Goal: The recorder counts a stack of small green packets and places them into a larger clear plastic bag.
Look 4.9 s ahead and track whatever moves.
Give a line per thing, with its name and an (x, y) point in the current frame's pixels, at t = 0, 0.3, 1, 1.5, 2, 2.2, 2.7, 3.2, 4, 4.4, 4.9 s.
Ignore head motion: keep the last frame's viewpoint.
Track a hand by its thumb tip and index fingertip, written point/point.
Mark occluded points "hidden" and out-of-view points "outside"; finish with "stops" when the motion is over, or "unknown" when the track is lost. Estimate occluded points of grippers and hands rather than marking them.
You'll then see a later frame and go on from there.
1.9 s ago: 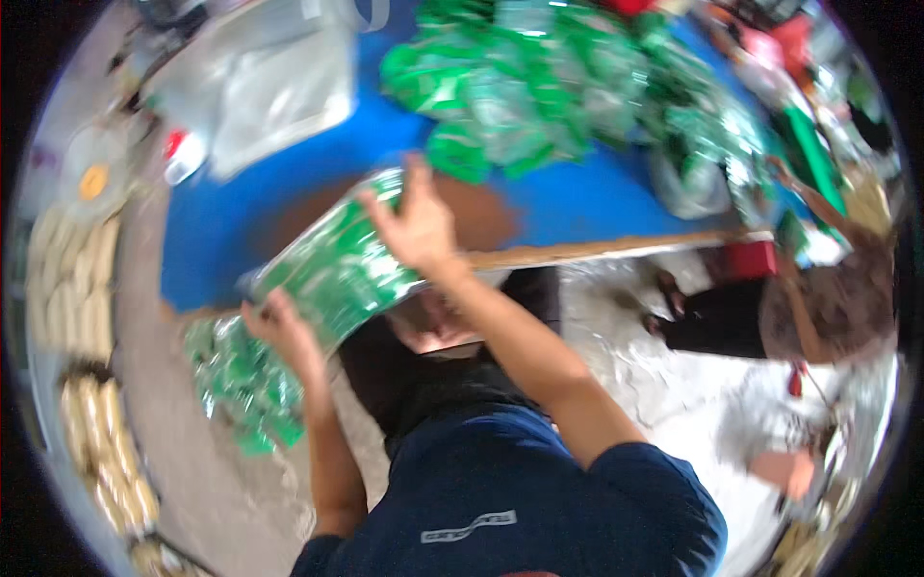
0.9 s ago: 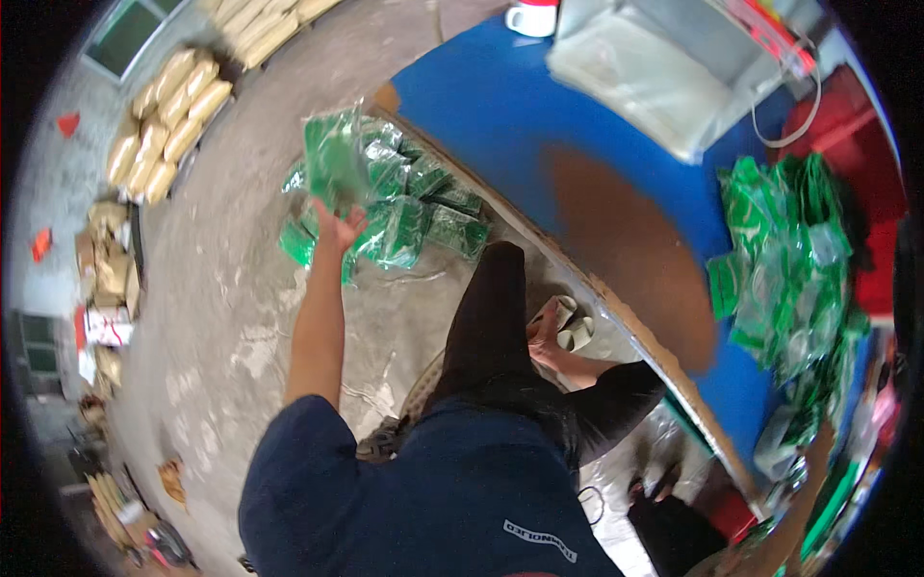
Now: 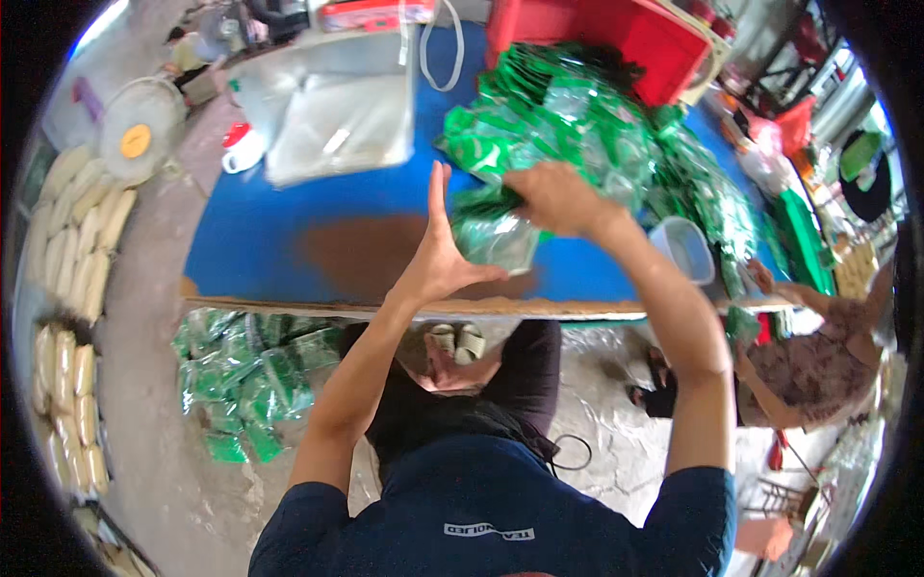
squared stack of green packets: (494, 228) (418, 242) (415, 244) (432, 226) (424, 247) (422, 245) (449, 282) (440, 277) (468, 257) (471, 263) (523, 254)
large clear plastic bag: hidden hidden hidden hidden hidden hidden hidden hidden (326, 139) (352, 159) (389, 225)
left hand: (505, 277)/(435, 165) (419, 277)/(396, 210) (427, 270)/(391, 204) (428, 273)/(406, 228) (421, 289)/(382, 213) (419, 285)/(391, 219) (441, 298)/(422, 226) (392, 222)/(379, 205) (294, 159)/(287, 155) (365, 210)/(379, 192) (376, 249)/(379, 226)
right hand: (521, 209)/(519, 192) (457, 216)/(449, 185) (416, 281)/(441, 210) (418, 249)/(430, 221) (430, 283)/(444, 225) (424, 276)/(440, 223) (443, 300)/(440, 235) (455, 266)/(452, 245) (499, 252)/(475, 247) (495, 257)/(469, 251) (566, 244)/(536, 232)

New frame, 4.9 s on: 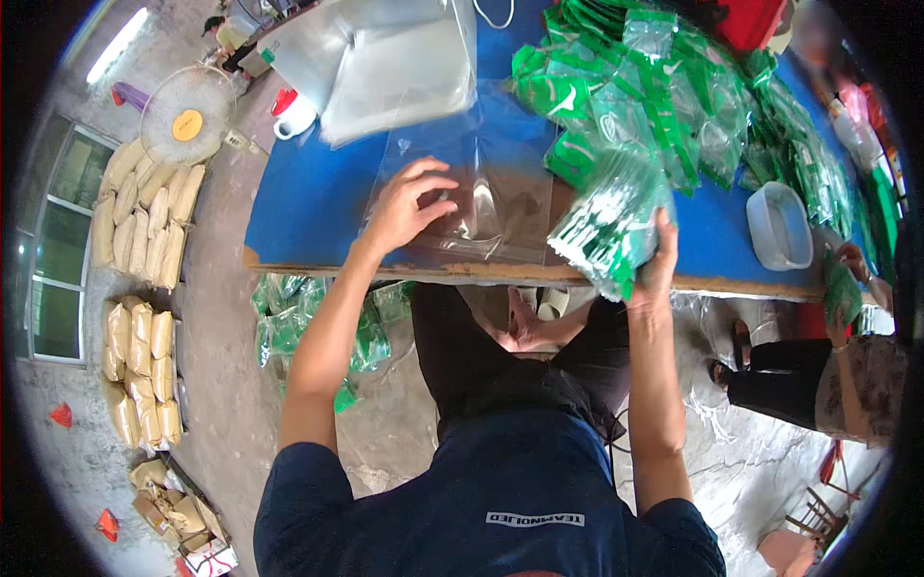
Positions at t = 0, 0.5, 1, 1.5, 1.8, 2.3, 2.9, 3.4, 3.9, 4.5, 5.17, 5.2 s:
squared stack of green packets: (612, 221) (598, 246) (594, 263) (605, 274) (598, 277) (596, 266) (520, 174) (495, 207) (504, 209) (650, 212) (676, 261) (676, 263)
large clear plastic bag: (465, 180) (460, 186) (458, 184) (443, 173) (455, 187) (442, 185) (389, 254) (451, 330) (419, 325) (402, 243) (523, 169) (523, 172)
left hand: (450, 207)/(453, 182) (461, 228)/(458, 221) (451, 209)/(447, 208) (452, 195)/(452, 199) (471, 207)/(470, 208) (406, 149)/(413, 152) (453, 316)/(458, 300) (416, 277)/(353, 259) (403, 333)/(396, 339) (361, 195)/(381, 178) (530, 192)/(528, 150) (531, 203)/(526, 161)
right hand: (662, 211)/(629, 193) (623, 222)/(613, 210) (607, 241)/(601, 228) (616, 254)/(613, 241) (608, 260)/(608, 241) (612, 248)/(609, 231) (506, 154)/(509, 151) (476, 195)/(498, 169) (484, 193)/(495, 177) (670, 183)/(660, 172) (700, 245)/(689, 236) (700, 245)/(688, 235)

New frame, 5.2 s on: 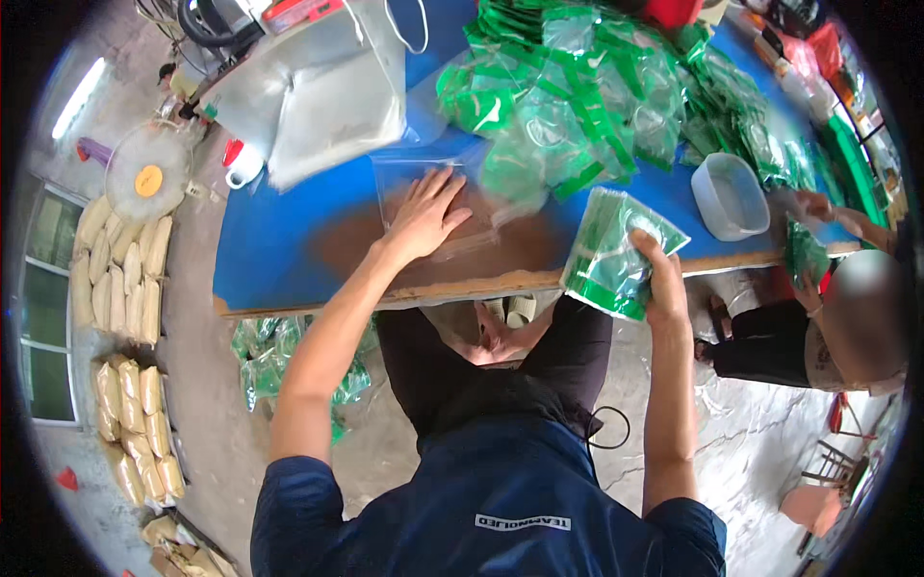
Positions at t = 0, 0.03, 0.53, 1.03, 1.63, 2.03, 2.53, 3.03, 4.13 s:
squared stack of green packets: (618, 252) (618, 254) (535, 277) (502, 272) (501, 242) (438, 233) (423, 254) (437, 266) (420, 249)
large clear plastic bag: (455, 188) (457, 190) (399, 233) (409, 226) (467, 234) (453, 230) (447, 268) (467, 265) (453, 265)
left hand: (464, 208)/(457, 169) (468, 218)/(458, 179) (433, 232)/(432, 227) (446, 227)/(442, 220) (457, 229)/(456, 221) (522, 323)/(520, 278) (511, 165)/(522, 152) (331, 268)/(329, 254) (378, 265)/(386, 254)
right hand: (639, 232)/(629, 225) (638, 232)/(628, 225) (541, 256)/(541, 238) (498, 243)/(498, 227) (487, 215)/(479, 211) (430, 219)/(434, 199) (409, 237)/(408, 219) (433, 237)/(429, 227) (489, 213)/(421, 220)

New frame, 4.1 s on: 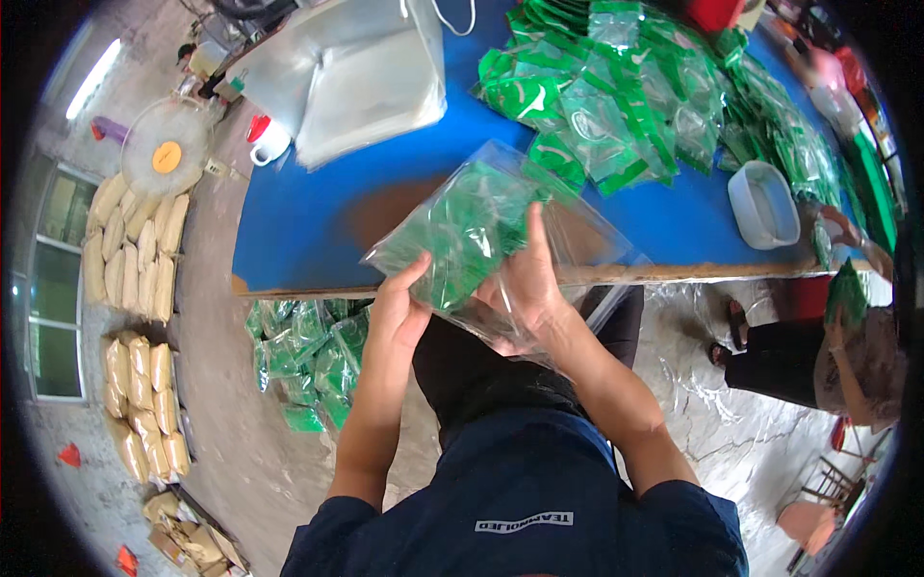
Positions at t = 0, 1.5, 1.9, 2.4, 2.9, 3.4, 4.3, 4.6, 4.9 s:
squared stack of green packets: (465, 234) (430, 230) (326, 210) stops
large clear plastic bag: (498, 252) (446, 271) (340, 244) stops
fanned bunch of green packets: hidden (556, 166) (504, 157) (472, 264) (480, 277) (468, 284) (429, 284) (452, 286) (524, 359)
left hand: (415, 248)/(422, 237) (442, 249)/(415, 204) (363, 210)/(339, 175) (461, 298)/(462, 273) (489, 305)/(491, 291) (473, 305)/(474, 295) (445, 308)/(442, 292) (460, 319)/(458, 295) (509, 356)/(510, 330)
right hand: (537, 201)/(464, 203) (553, 159)/(575, 116) (528, 184)/(539, 126) (499, 263)/(491, 275) (515, 280)/(498, 250) (510, 173)/(529, 149) (493, 242)/(503, 210) (547, 291)/(549, 236) (560, 301)/(540, 284)

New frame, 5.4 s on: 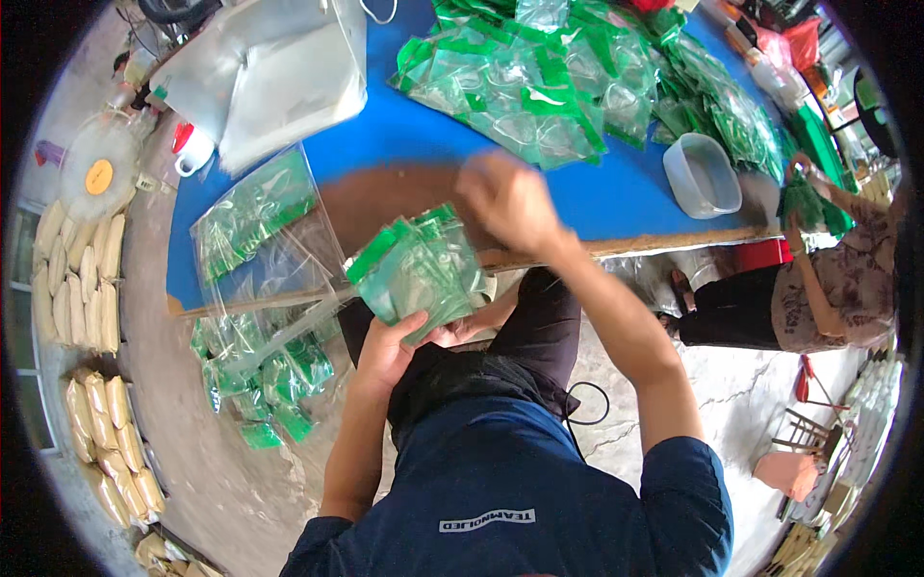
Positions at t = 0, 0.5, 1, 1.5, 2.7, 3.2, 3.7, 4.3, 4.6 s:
fanned bunch of green packets: (417, 273) (417, 276) (425, 273) (409, 267) (385, 290) (386, 296) (390, 279) (402, 283) (391, 309)
left hand: (421, 315)/(420, 290) (433, 305)/(435, 280) (433, 297)/(429, 278) (416, 291)/(420, 276) (394, 329)/(403, 295) (399, 330)/(398, 301) (399, 313)/(400, 285) (408, 324)/(409, 294) (387, 351)/(403, 315)
right hand: (466, 187)/(477, 170) (471, 199)/(468, 197) (444, 101)/(463, 75) (457, 137)/(487, 107) (493, 156)/(475, 176) (446, 250)/(435, 224) (441, 284)/(430, 254) (477, 178)/(493, 146) (483, 275)/(481, 240)

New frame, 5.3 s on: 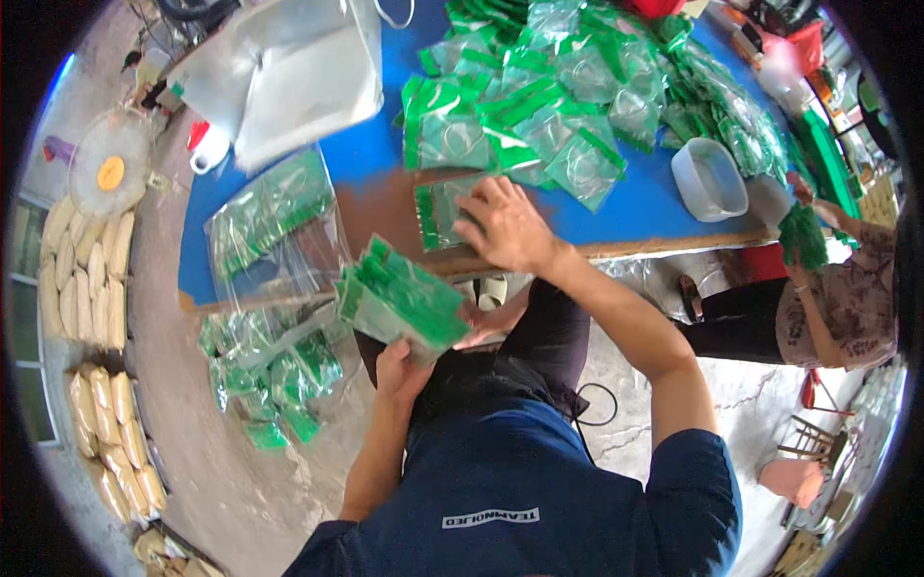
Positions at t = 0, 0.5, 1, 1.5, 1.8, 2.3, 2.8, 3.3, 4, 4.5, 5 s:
fanned bunch of green packets: (401, 299) (405, 298) (412, 295) (403, 300) (420, 287) (427, 279) (405, 313) (415, 300) (407, 291) (404, 308) (427, 312)
single green packet: (586, 169) (586, 169) (554, 178) (536, 331) hidden hidden hidden hidden hidden hidden hidden
left hand: (401, 343)/(415, 308) (401, 340)/(419, 311) (399, 340)/(411, 316) (387, 340)/(400, 318) (401, 329)/(412, 303) (425, 316)/(430, 289) (391, 354)/(416, 318) (401, 336)/(416, 312) (420, 314)/(420, 294) (405, 349)/(403, 308) (419, 349)/(419, 302)
right hand: (462, 228)/(464, 202) (498, 255)/(480, 233) (526, 235)/(556, 189) (550, 330)/(539, 316) (582, 306)/(580, 307) (501, 280)/(493, 253) (484, 281)/(464, 247) (517, 243)/(521, 185) (442, 317)/(444, 273) (531, 265)/(522, 242) (452, 248)/(449, 240)

